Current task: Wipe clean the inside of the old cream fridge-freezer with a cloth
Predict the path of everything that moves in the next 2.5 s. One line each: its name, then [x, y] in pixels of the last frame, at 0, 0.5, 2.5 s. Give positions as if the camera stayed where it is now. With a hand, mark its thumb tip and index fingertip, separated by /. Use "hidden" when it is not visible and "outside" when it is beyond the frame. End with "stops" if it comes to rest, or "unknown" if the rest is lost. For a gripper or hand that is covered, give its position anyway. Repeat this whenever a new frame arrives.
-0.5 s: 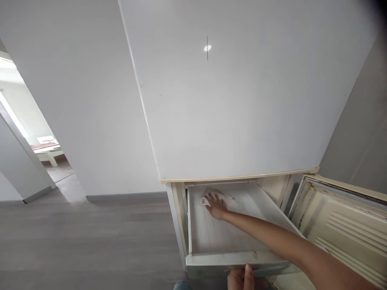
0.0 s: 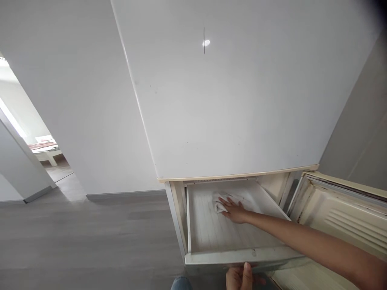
white cleaning cloth: [222, 204] [235, 197] hidden
right hand: [222, 212]/[218, 202] [226, 200]/[227, 192] unknown

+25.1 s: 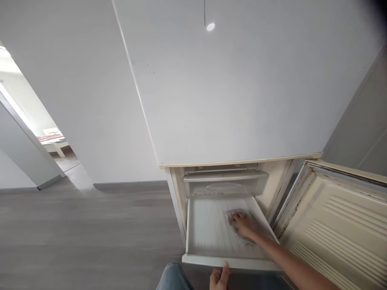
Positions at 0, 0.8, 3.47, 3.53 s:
white cleaning cloth: [237, 222] [198, 235] hidden hidden
right hand: [240, 229]/[233, 222] [205, 245]/[198, 238] unknown

